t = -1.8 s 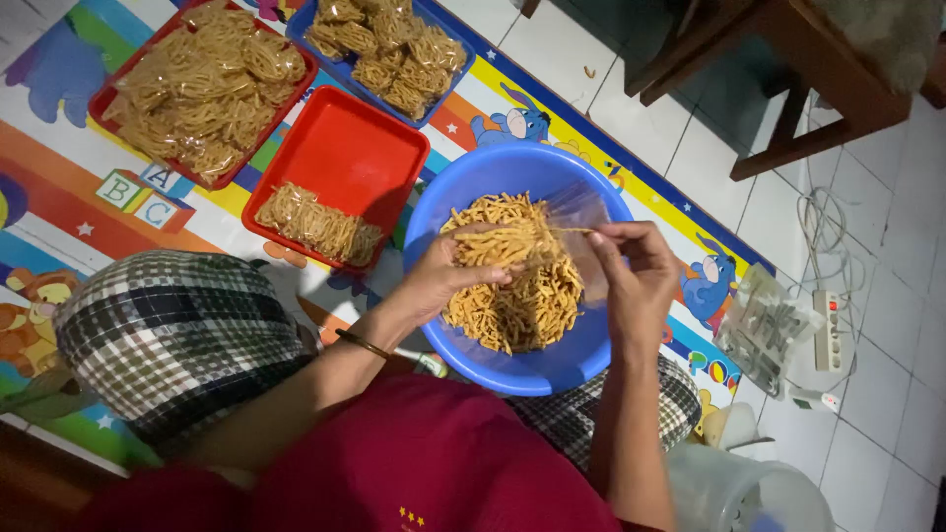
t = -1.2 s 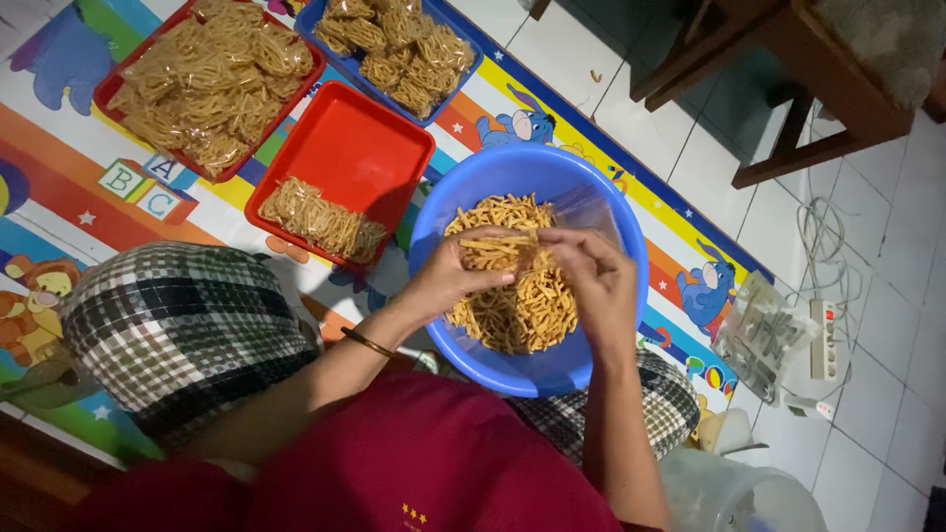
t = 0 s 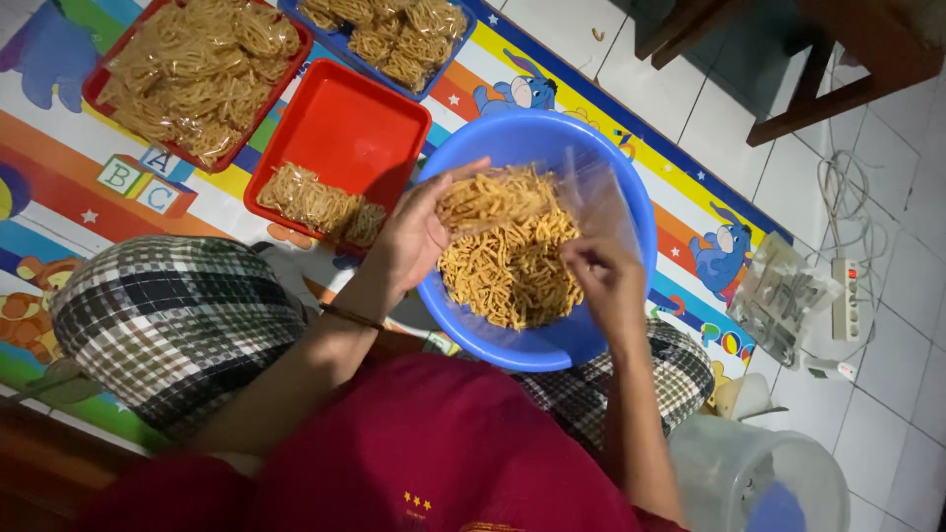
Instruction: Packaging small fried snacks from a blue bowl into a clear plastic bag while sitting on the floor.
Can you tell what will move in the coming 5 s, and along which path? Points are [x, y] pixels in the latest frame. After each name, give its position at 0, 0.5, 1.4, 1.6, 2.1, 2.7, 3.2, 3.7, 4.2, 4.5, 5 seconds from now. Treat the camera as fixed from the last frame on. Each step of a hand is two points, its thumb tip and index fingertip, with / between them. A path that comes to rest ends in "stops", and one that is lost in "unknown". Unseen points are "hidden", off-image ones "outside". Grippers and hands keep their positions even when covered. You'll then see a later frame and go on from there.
clear plastic bag of fried snacks: [500, 199] [503, 200] [515, 226] [515, 228] [508, 237] [487, 191] stops
fried snack stick: hidden hidden [607, 213] [608, 225] [518, 224] hidden hidden hidden hidden hidden hidden
left hand: [446, 175]/[482, 158] [463, 192]/[488, 170] [495, 242]/[503, 206] [497, 244]/[506, 209] [497, 248]/[509, 216] [473, 200]/[476, 166] [471, 208]/[470, 182] stops
right hand: [562, 258]/[563, 247] [518, 288]/[520, 276] [636, 227]/[635, 221] [633, 233]/[639, 225] [561, 232]/[555, 222] [472, 305]/[457, 260] [468, 290]/[447, 246] [454, 275]/[446, 259] [464, 276]/[452, 261] [507, 265]/[490, 246] [568, 276]/[568, 255]

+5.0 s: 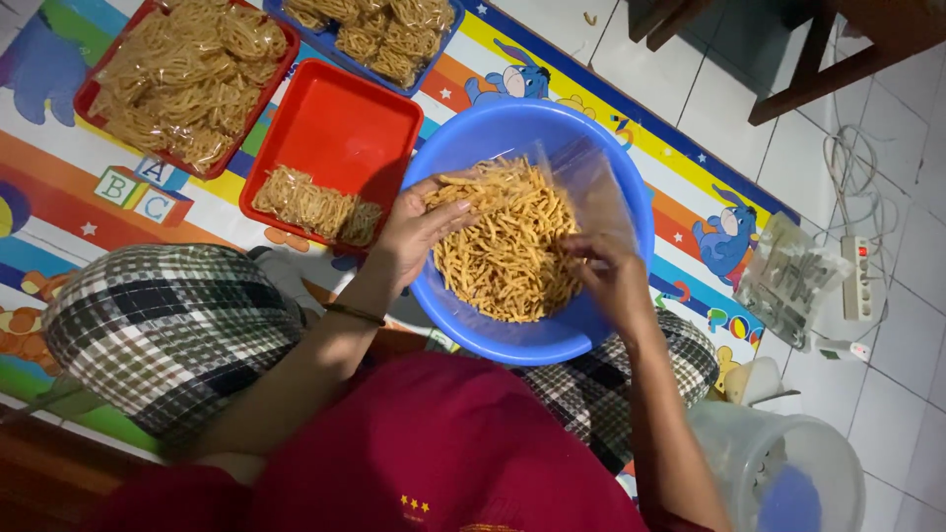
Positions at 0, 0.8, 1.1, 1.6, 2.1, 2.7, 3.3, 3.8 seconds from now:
clear plastic bag of fried snacks: [485, 186] [504, 212] [513, 221] [504, 238] [505, 239] [496, 208] [503, 213] [509, 223]
fried snack stick: hidden [552, 239] [597, 215] [521, 222] [522, 232] hidden hidden hidden
fried snack stick: hidden hidden hidden hidden hidden hidden [527, 238] [606, 225]
left hand: [470, 202]/[468, 172] [489, 227]/[490, 190] [493, 236]/[499, 197] [501, 253]/[510, 218] [505, 253]/[518, 216] [480, 226]/[494, 192] [493, 234]/[494, 193] [497, 244]/[502, 202]
right hand: [568, 264]/[566, 243] [563, 256]/[562, 241] [611, 230]/[622, 219] [545, 235]/[550, 220] [551, 251]/[552, 239] [557, 260]/[557, 252] [549, 251]/[543, 242] [645, 223]/[653, 219]

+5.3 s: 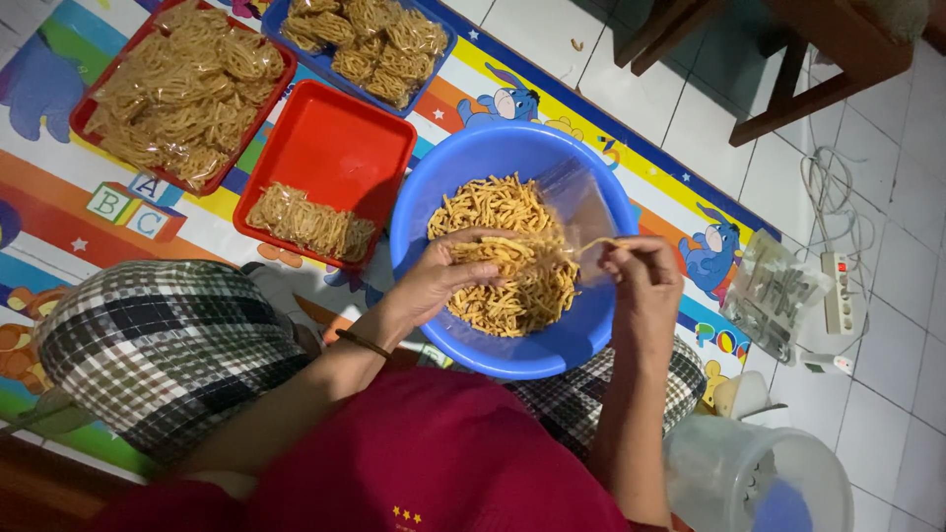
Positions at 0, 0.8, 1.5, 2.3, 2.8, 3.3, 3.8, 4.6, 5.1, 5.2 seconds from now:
clear plastic bag of fried snacks: [507, 256] [503, 264] [515, 261] [507, 251] [496, 234] [504, 239] [505, 246] [494, 255] [493, 229] [492, 230]
left hand: [495, 269]/[506, 232] [503, 274]/[515, 238] [482, 250]/[503, 235] [487, 252]/[499, 232] [453, 213]/[483, 207] [464, 221]/[493, 206] [494, 272]/[498, 216] [498, 273]/[507, 230] [481, 247]/[481, 211] [484, 250]/[483, 213]
right hand: [617, 249]/[623, 244] [546, 254]/[546, 247] [594, 260]/[601, 245] [577, 245]/[571, 245] [495, 319]/[489, 297] [497, 318]/[497, 302] [637, 241]/[645, 232] [535, 255]/[530, 241] [538, 316]/[547, 290] [541, 309]/[545, 289]

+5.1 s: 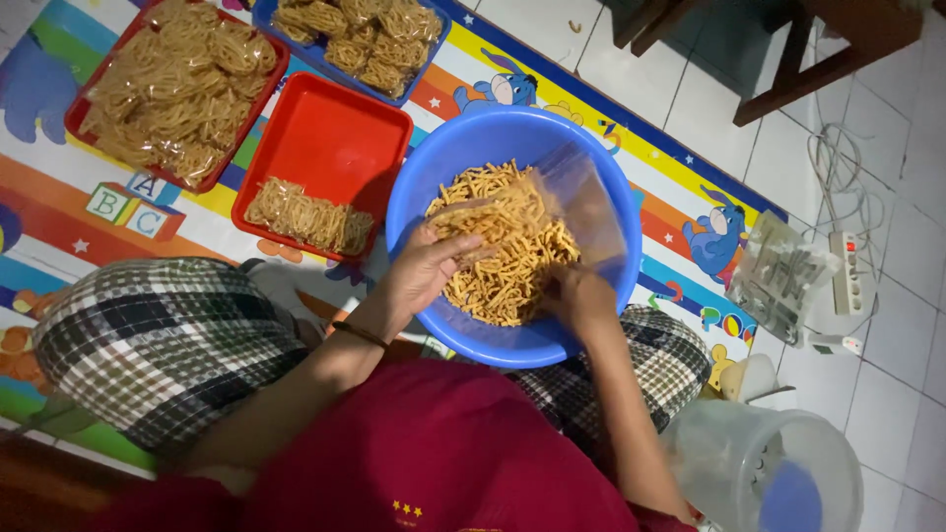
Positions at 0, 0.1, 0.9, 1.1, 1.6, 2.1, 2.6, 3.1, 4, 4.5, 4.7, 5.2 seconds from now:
clear plastic bag of fried snacks: [491, 219] [490, 220] [507, 243] [506, 245] [510, 254] [512, 259] [500, 244] [507, 238] [502, 233] [480, 201] [486, 201] [486, 212]
fried snack stick: hidden hidden [578, 227] [562, 219] [545, 234] hidden hidden hidden hidden hidden hidden hidden
left hand: [479, 237]/[478, 200] [482, 240]/[481, 203] [502, 268]/[505, 221] [503, 272]/[505, 223] [502, 284]/[507, 235] [504, 285]/[513, 237] [501, 272]/[508, 222] [497, 259]/[503, 199] [493, 254]/[496, 216] [470, 220]/[469, 188] [472, 224]/[470, 190] [477, 233]/[477, 198]
right hand: [540, 305]/[549, 280] [543, 299]/[547, 279] [580, 226]/[596, 215] [584, 233]/[591, 216] [575, 243]/[568, 229] [560, 248]/[572, 236] [536, 270]/[559, 192] [599, 226]/[606, 192] [619, 241]/[626, 234] [564, 281]/[566, 271] [551, 281]/[552, 273] [534, 259]/[534, 247]

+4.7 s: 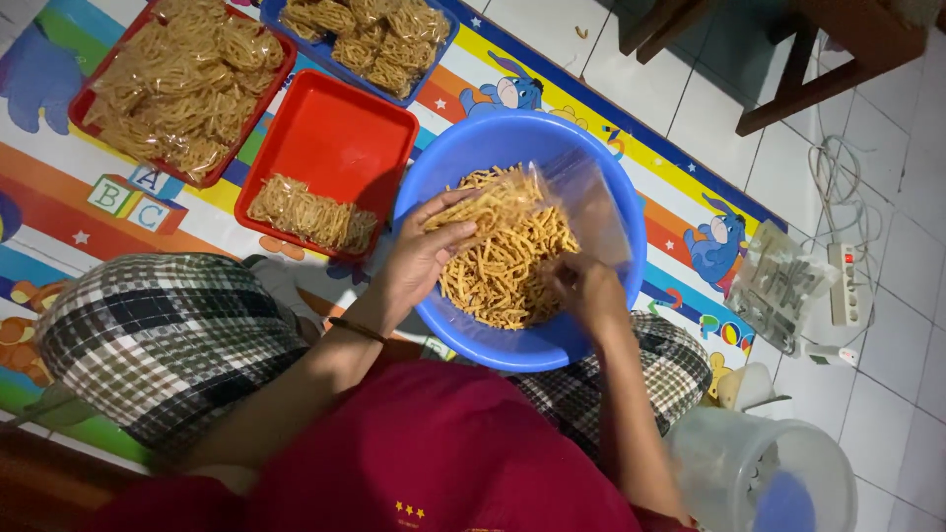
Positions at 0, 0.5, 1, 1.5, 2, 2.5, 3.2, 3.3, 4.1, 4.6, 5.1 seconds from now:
clear plastic bag of fried snacks: [488, 204] [487, 215] [496, 232] [498, 243] [498, 250] [491, 252] [518, 242] [516, 243] [504, 230] [506, 225] [489, 208]
fried snack stick: hidden hidden [580, 211] [541, 213] [512, 225] hidden hidden hidden hidden hidden hidden
left hand: [473, 227]/[472, 194] [479, 235]/[479, 201] [497, 253]/[496, 213] [498, 263]/[498, 231] [502, 267]/[503, 230] [499, 260]/[504, 232] [490, 248]/[501, 217] [489, 247]/[497, 218] [491, 247]/[493, 210] [471, 219]/[483, 206] [455, 207]/[464, 190]
right hand: [551, 285]/[552, 277] [534, 263]/[534, 251] [600, 221]/[605, 211] [572, 219]/[578, 212] [529, 235]/[540, 221] [513, 240]/[505, 221] [572, 253]/[577, 255] [566, 250]/[572, 254] [537, 265]/[533, 233] [533, 277]/[531, 266] [496, 268]/[495, 261]

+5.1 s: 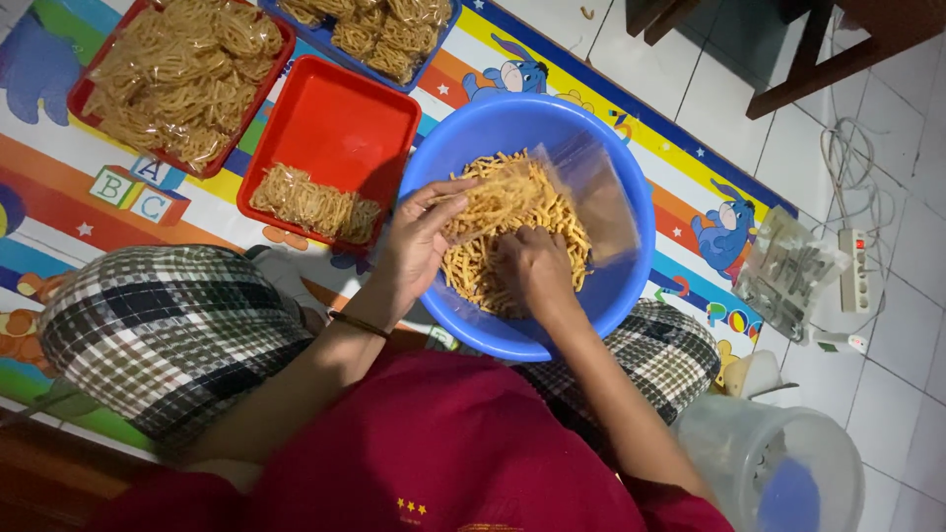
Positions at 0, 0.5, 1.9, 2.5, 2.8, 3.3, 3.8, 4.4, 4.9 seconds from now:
clear plastic bag of fried snacks: [495, 199] [495, 198] [507, 213] [499, 200] [502, 202] [512, 221] [507, 235] [497, 232] [484, 190]
fried snack stick: hidden hidden hidden hidden hidden [599, 217] [522, 213] hidden hidden
left hand: [461, 198]/[470, 182] [479, 216]/[479, 177] [490, 230]/[491, 188] [480, 221]/[477, 182] [481, 224]/[479, 183] [494, 239]/[497, 197] [508, 251]/[508, 209] [498, 243]/[500, 205] [473, 213]/[465, 164]
right hand: [501, 260]/[501, 253] [492, 256]/[494, 249] [668, 213]/[672, 208] [562, 274]/[560, 261] [544, 281]/[539, 268] [621, 220]/[625, 209] [543, 225]/[552, 214] [563, 214]/[575, 163] [534, 242]/[530, 230]

